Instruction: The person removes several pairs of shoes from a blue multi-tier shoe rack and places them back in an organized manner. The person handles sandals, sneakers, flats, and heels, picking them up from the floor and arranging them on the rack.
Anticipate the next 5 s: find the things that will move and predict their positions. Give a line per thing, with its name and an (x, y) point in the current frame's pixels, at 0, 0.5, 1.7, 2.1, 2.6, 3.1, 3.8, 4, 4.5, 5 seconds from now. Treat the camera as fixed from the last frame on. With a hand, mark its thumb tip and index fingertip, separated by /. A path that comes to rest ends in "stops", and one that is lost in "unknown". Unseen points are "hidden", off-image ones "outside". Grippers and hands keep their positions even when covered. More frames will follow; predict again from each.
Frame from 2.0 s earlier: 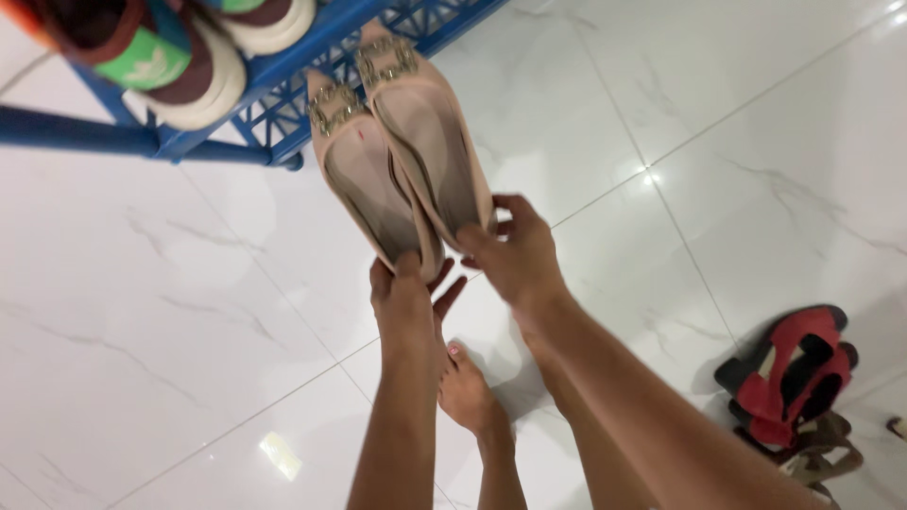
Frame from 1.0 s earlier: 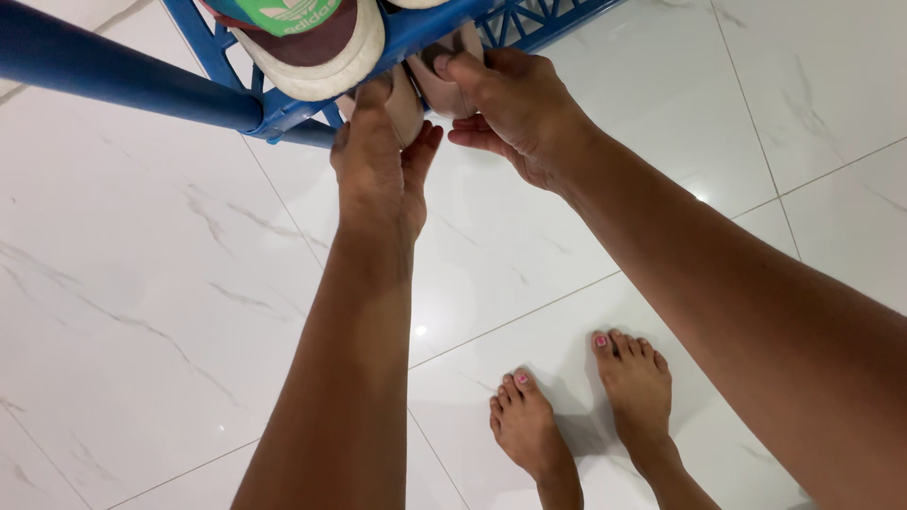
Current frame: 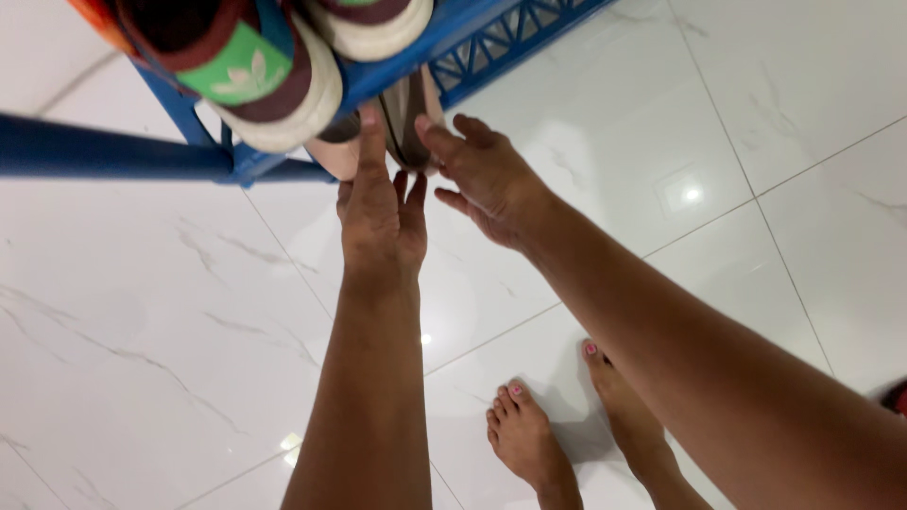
beige pointed heel with jeweled buckle: (340, 142) (341, 149) (362, 164) (334, 189) (329, 185) (330, 182) (293, 173) stops
beige pointed heel with jeweled buckle: (412, 113) (414, 118) (403, 138) (410, 133) (429, 110) (431, 112) (376, 123) stops
left hand: (372, 118)/(365, 151) (344, 123)/(368, 154) (342, 142)/(356, 171) (344, 152)/(356, 177) (352, 144)/(363, 181) (365, 139)/(363, 180) (454, 104)/(441, 157) (564, 95)/(512, 155) outside/(879, 70) unknown
right hand: (422, 122)/(460, 127) (421, 142)/(446, 134) (394, 99)/(418, 115) (389, 110)/(426, 113) (395, 116)/(442, 98) (422, 122)/(480, 100) (513, 126)/(555, 115) (616, 122)/(643, 122) outside unknown

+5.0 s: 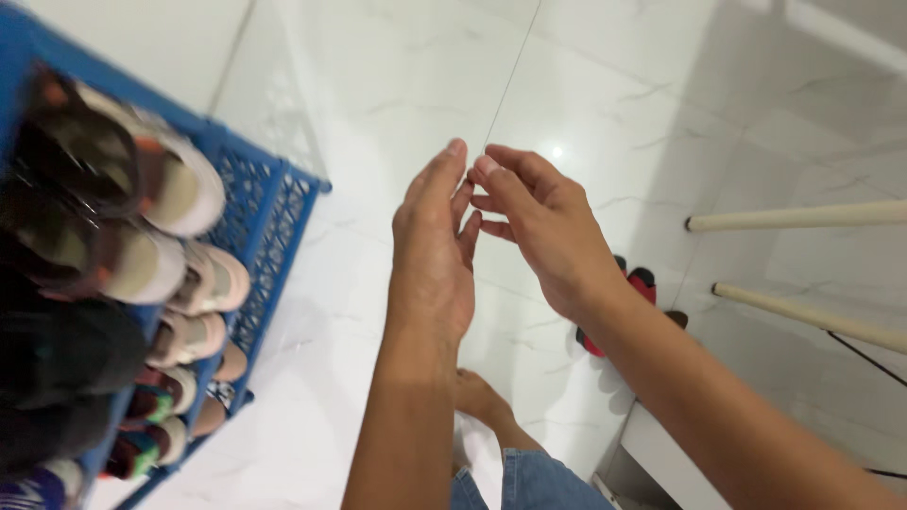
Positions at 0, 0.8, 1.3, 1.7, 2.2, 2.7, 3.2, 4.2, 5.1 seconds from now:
red shoe with black toe: (595, 333) (595, 333) (595, 333) (595, 333) (595, 333) (595, 333) (595, 333) (572, 320) (616, 285)
red shoe with black toe: (642, 286) (642, 286) (642, 286) (642, 286) (642, 286) (642, 286) (642, 286) (584, 316) (620, 272)

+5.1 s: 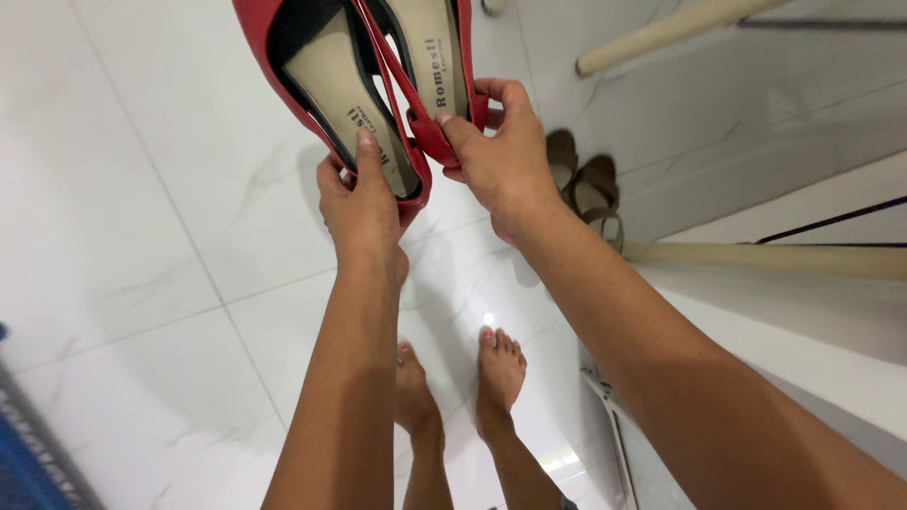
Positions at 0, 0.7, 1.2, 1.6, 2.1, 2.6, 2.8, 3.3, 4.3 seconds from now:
red shoe with black toe: (333, 88) hidden hidden hidden hidden hidden hidden hidden outside
red shoe with black toe: (429, 60) hidden hidden hidden hidden hidden hidden hidden outside

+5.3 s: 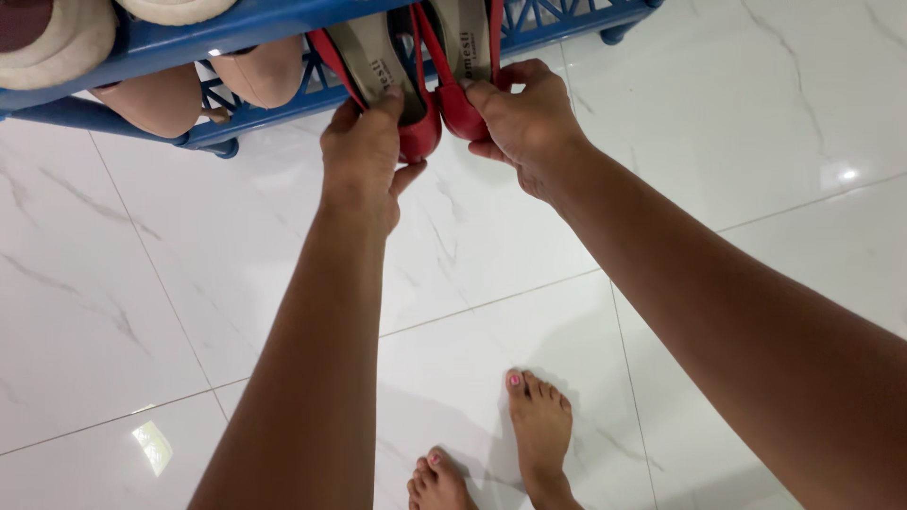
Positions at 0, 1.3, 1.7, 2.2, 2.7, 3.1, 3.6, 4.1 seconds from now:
red shoe with black toe: (371, 64) (403, 46) (413, 45) outside stops
red shoe with black toe: (462, 45) (473, 44) (478, 31) hidden hidden hidden hidden hidden
left hand: (393, 90)/(384, 91) (400, 49)/(379, 57) (399, 42)/(362, 49) outside unknown
right hand: (470, 86)/(493, 81) (475, 50)/(492, 26) (479, 55)/(512, 25) unknown

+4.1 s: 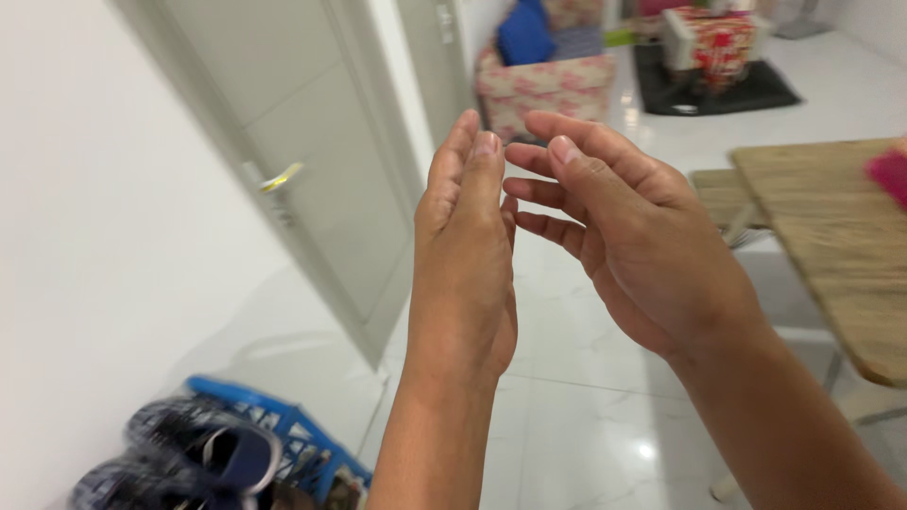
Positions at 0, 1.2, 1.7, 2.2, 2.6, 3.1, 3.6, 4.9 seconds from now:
left hand: (482, 143)/(473, 119) outside outside outside outside outside outside outside
right hand: (576, 151)/(534, 126) outside outside outside outside outside outside outside

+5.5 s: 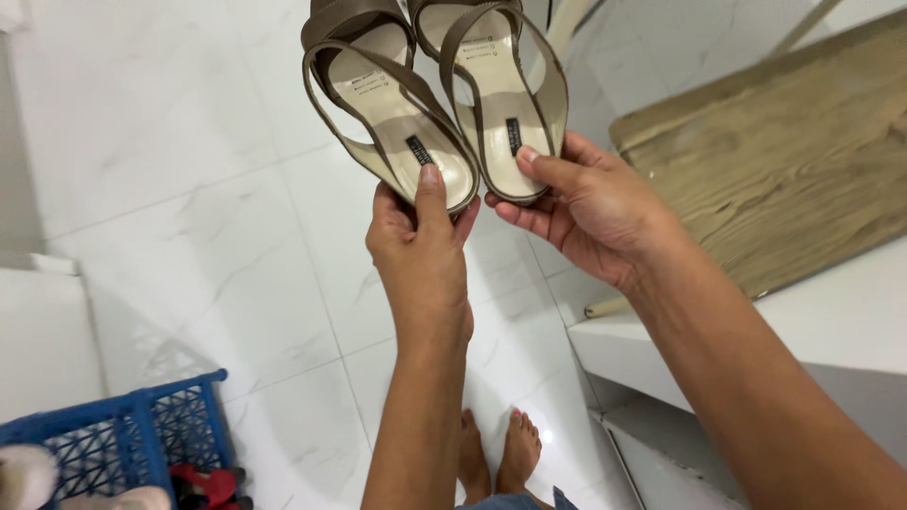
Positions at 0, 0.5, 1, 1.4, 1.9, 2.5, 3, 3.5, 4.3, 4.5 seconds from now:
brown strappy sandal: (385, 102) outside hidden hidden hidden outside outside (333, 496) (307, 473) (305, 469)
brown strappy sandal: (496, 82) outside hidden hidden hidden (74, 499) (263, 486) (316, 455) (299, 439) (297, 435)
right hand: (523, 148)/(511, 144) outside unknown

